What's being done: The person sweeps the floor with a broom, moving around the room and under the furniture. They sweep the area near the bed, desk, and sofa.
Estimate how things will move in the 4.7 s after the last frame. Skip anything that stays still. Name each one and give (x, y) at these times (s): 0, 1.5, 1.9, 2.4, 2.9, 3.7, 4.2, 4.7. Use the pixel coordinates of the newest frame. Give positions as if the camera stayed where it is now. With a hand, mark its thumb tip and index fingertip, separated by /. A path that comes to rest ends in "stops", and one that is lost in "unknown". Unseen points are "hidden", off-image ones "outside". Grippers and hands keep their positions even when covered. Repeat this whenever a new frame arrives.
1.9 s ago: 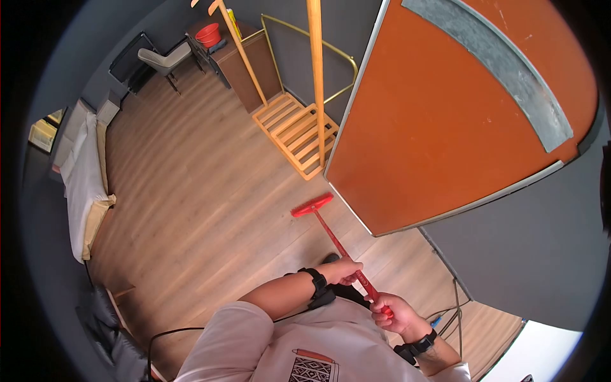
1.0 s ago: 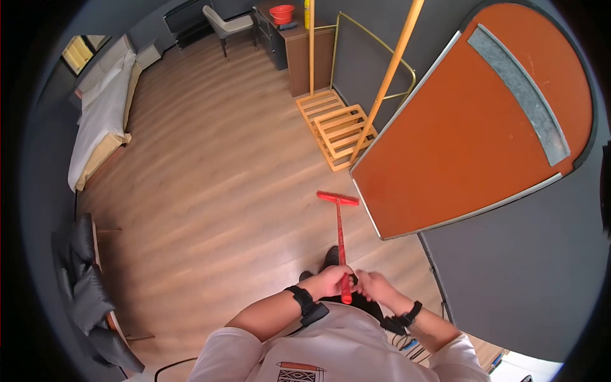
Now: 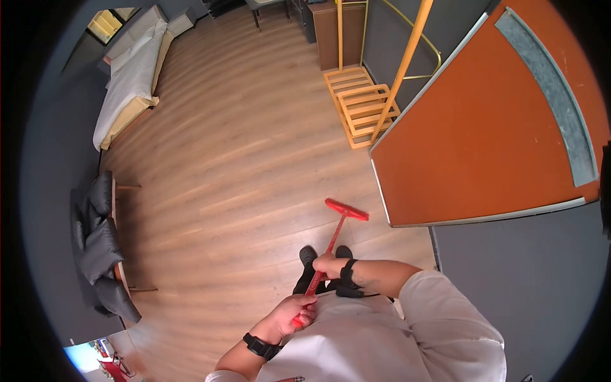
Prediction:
red broom: (331, 244) (242, 264) (228, 241) (195, 272) (194, 254) (166, 244) (153, 231) (145, 255)
left hand: (315, 297)/(310, 302) (222, 301)/(216, 305) (213, 293)/(211, 294) (185, 310)/(181, 313) (185, 297)/(182, 299) (153, 281)/(151, 283) (138, 270)/(138, 270) (131, 284)/(130, 286)
right hand: (316, 263)/(316, 261) (245, 277)/(245, 277) (237, 257)/(239, 259) (208, 286)/(209, 286) (210, 271)/(212, 272) (180, 265)/(182, 264) (165, 253)/(166, 253) (159, 273)/(158, 272)

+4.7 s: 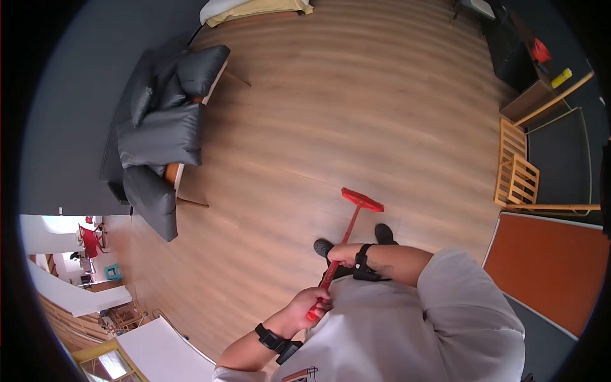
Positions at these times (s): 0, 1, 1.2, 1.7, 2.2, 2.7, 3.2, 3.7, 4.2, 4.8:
red broom: (346, 238) (279, 232) (281, 210) (252, 211) (238, 193) (231, 162) (207, 186) (196, 177) (179, 180) (172, 173)
left hand: (329, 294)/(322, 297) (245, 286)/(240, 288) (249, 265)/(244, 267) (216, 258)/(213, 258) (205, 232)/(202, 233) (198, 210)/(198, 209) (177, 220)/(173, 223) (170, 208)/(168, 208) (149, 214)/(148, 214) (141, 195)/(140, 196)
right hand: (332, 259)/(335, 260) (281, 250)/(283, 253) (279, 231)/(282, 236) (252, 236)/(255, 238) (242, 223)/(242, 226) (231, 191)/(237, 190) (211, 212)/(212, 211) (205, 201)/(208, 202) (190, 205)/(190, 206) (183, 198)/(182, 199)

